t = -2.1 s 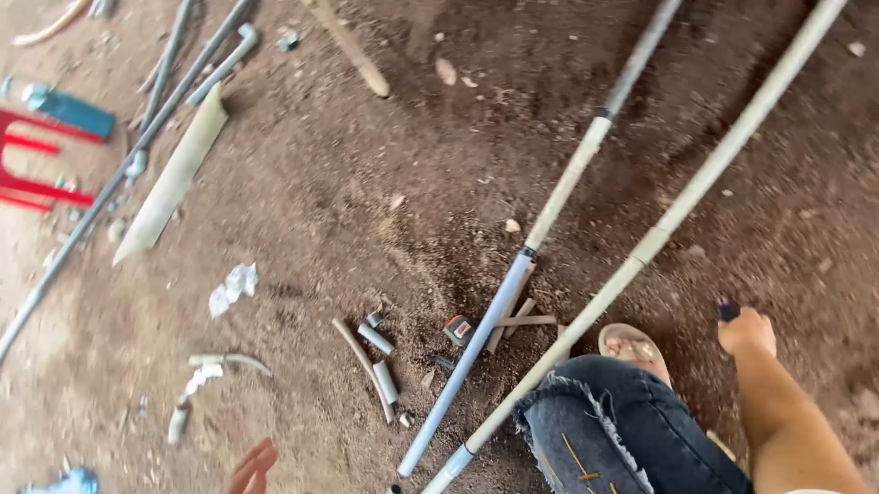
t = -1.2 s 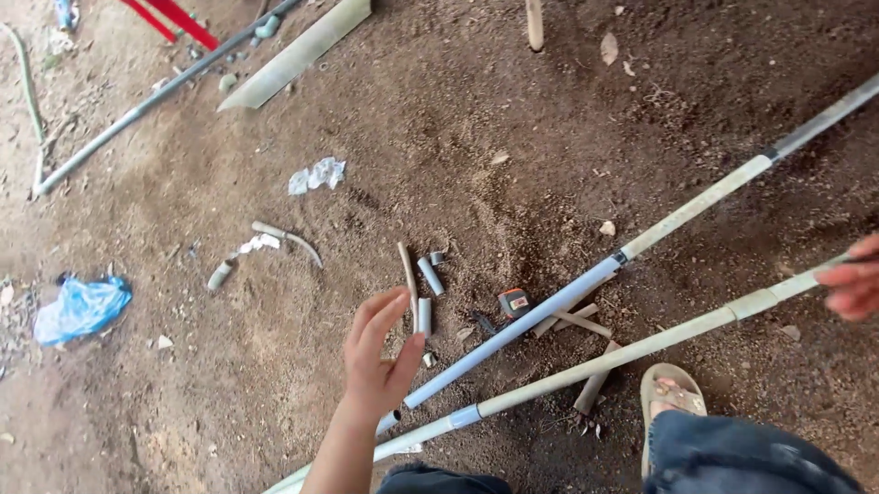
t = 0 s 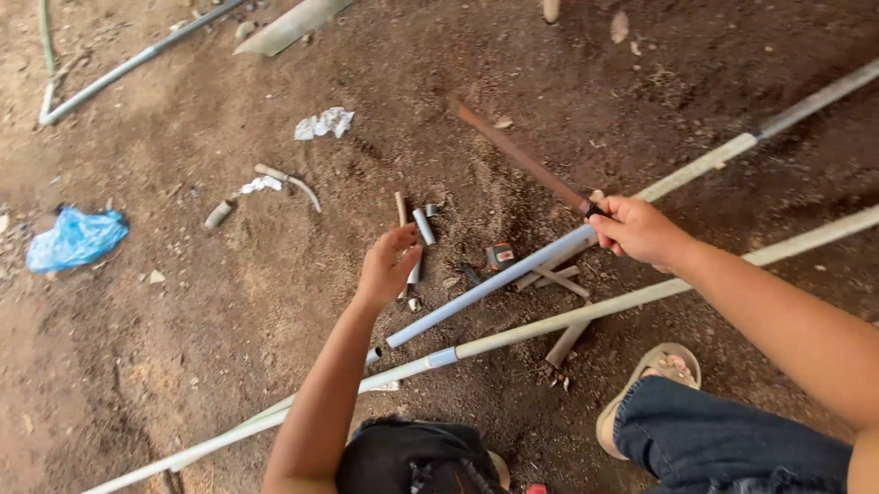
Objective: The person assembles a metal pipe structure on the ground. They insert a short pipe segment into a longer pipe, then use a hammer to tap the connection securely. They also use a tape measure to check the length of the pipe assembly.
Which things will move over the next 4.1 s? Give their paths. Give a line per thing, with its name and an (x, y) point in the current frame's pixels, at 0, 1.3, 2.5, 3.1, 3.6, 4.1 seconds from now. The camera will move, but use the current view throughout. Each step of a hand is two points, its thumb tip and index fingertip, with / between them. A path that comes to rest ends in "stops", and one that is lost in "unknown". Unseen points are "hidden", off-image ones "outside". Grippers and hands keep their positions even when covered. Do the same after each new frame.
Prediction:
hand saw with black handle: (536, 167) (617, 205) (619, 148) (651, 188) (632, 174) (724, 136)
long grey pipe with pale extension: (543, 255) (542, 254) (502, 245) (512, 274) (509, 272) (556, 245)
left hand: (421, 249)/(414, 228) (475, 306)/(467, 296) (387, 303)/(385, 295) (414, 345)/(402, 338) (422, 340)/(410, 330) (451, 326)/(441, 320)
right hand: (595, 219)/(595, 226) (647, 272)/(644, 277) (575, 207)/(577, 227) (576, 232)/(572, 240) (578, 223)/(587, 239) (639, 191)/(637, 199)

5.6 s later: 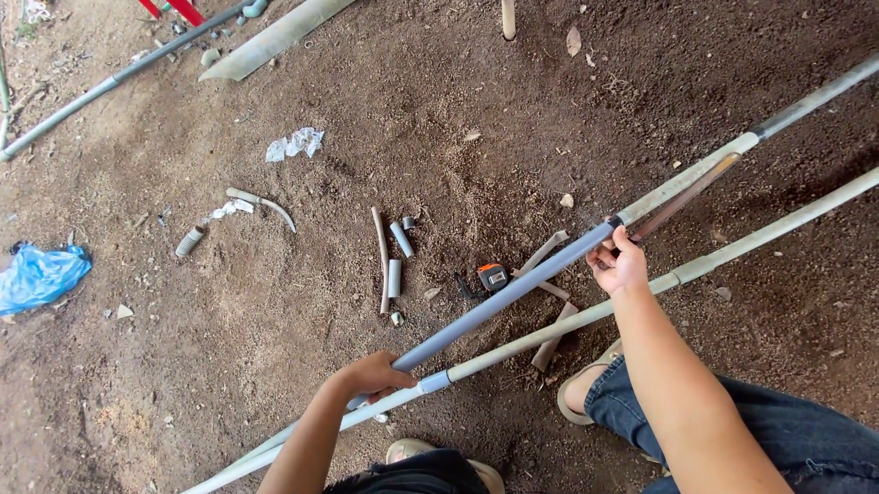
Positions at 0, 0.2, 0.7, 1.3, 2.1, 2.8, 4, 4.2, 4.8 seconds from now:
hand saw with black handle: (679, 203) (678, 207) (676, 208) (706, 192) (669, 195) (463, 353) (479, 358) stops
long grey pipe with pale extension: (549, 269) (548, 273) (550, 271) (561, 267) (556, 219) (555, 234) (570, 232) (560, 231) (581, 263)
short wide grey pipe piece: (394, 277) (394, 277) (394, 277) (394, 277) (394, 277) (394, 277) (393, 275) (397, 314) (435, 347)
left hand: (411, 385)/(405, 384) (413, 388)/(404, 384) (412, 378)/(399, 369) (433, 386)/(422, 379) (370, 310)/(382, 294) (403, 297)/(410, 300) (407, 295)/(405, 282) (403, 335)/(403, 315) (417, 363)/(416, 357)
right hand: (624, 224)/(612, 226) (619, 227)/(601, 229) (613, 227)/(605, 243) (630, 217)/(624, 222) (626, 229)/(613, 240) (499, 353)/(514, 341) (465, 300)/(462, 284) (463, 291)/(461, 272) (481, 336)/(475, 308)

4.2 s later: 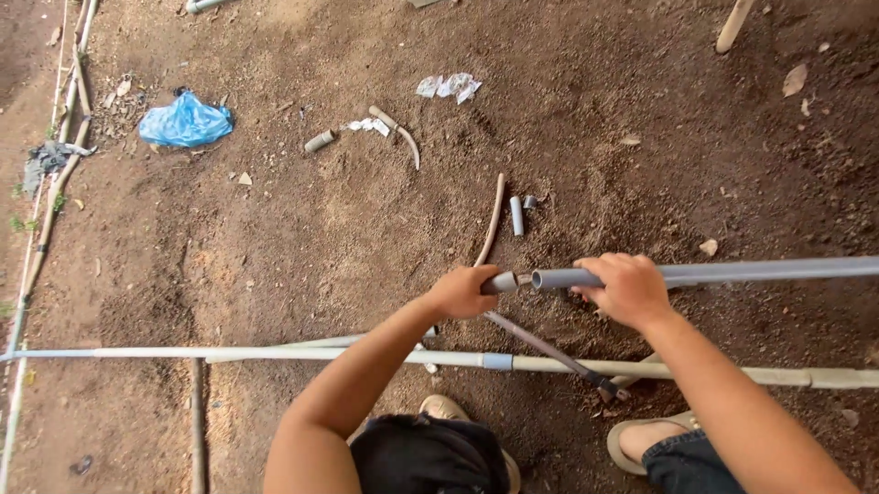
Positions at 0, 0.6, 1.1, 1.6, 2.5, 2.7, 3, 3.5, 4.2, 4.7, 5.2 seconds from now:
long grey pipe with pale extension: (714, 273) (724, 316) (727, 318) (728, 309) (729, 296) (734, 303) (742, 313) (733, 315) (734, 315) (731, 315) (794, 292)
short wide grey pipe piece: (500, 283) (530, 330) (491, 287) (464, 249) stops
short blue-grey pipe piece: (516, 215) (516, 215) (516, 215) (517, 207) (523, 292) (535, 313) (532, 320) (535, 328) (535, 326) (529, 326) (564, 300)
left hand: (499, 304)/(502, 286) (505, 336)/(505, 330) (481, 297)/(480, 287) (536, 230)/(518, 221) (495, 280)/(497, 284) (506, 314)/(497, 310) (509, 331)/(497, 321) (524, 342)/(527, 317) (520, 339)/(534, 314) (528, 346)/(528, 319) (571, 321)/(543, 298)
right hand: (574, 289)/(578, 270) (574, 340)/(578, 311) (571, 342)/(570, 322) (583, 328)/(573, 318) (587, 324)/(593, 291) (595, 329)/(600, 295) (590, 338)/(594, 303) (580, 342)/(584, 306) (573, 343)/(581, 306) (568, 343)/(573, 306) (585, 316)/(595, 279)

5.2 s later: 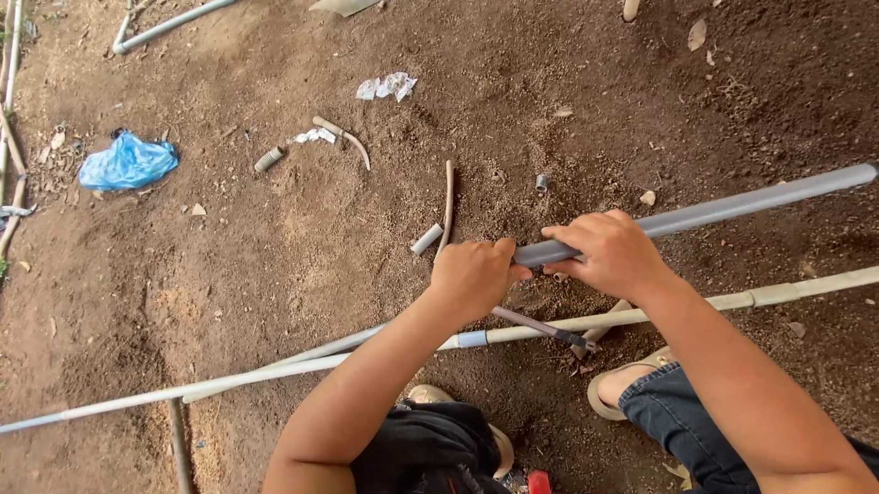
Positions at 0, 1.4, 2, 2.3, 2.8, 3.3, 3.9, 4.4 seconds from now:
long grey pipe with pale extension: (714, 210) (700, 192) (759, 170) (750, 183) (691, 208) (664, 235) (679, 222) (683, 215)
short blue-grey pipe piece: (518, 257) (474, 297) stops
short dusty beige pipe piece: hidden hidden hidden hidden (489, 258) (494, 277) (458, 291) (483, 258)
left hand: (527, 274)/(500, 260) (522, 299)/(514, 292) (582, 293)/(573, 288) (568, 292)/(559, 288) (484, 282)/(490, 256) (484, 292)/(493, 270) (468, 304)/(460, 290) (472, 271)/(474, 273)
right hand: (542, 272)/(546, 236) (572, 249)/(575, 217) (584, 248)/(584, 213) (586, 252)/(582, 217) (570, 252)/(570, 227) (543, 281)/(549, 253) (550, 269)/(549, 240) (566, 261)/(563, 230)

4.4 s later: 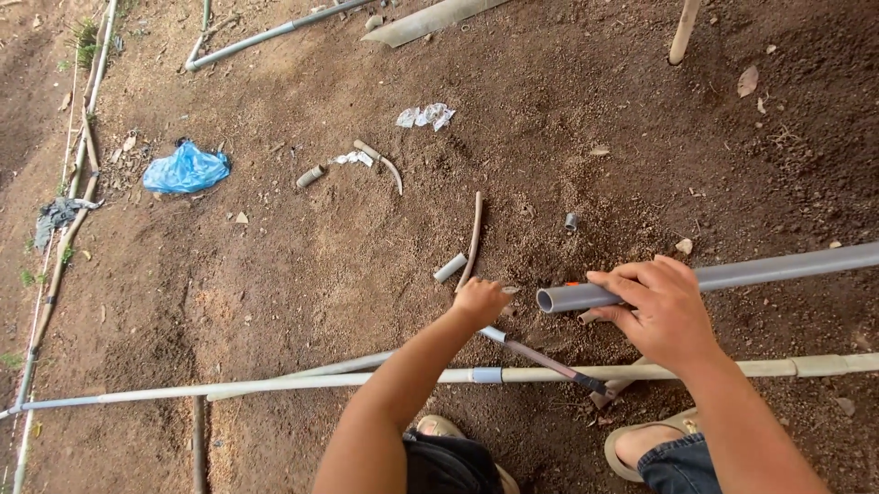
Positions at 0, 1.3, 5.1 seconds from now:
long grey pipe with pale extension: (721, 276) (735, 286) (734, 219)
short blue-grey pipe piece: (493, 333) (517, 308) hidden
short dusty beige pipe piece: (508, 291) (528, 326) (528, 326)
left hand: (495, 303)/(498, 305) (529, 323)/(528, 294) (519, 255)/(512, 229)
right hand: (591, 310)/(590, 277) (589, 319)/(590, 286) outside

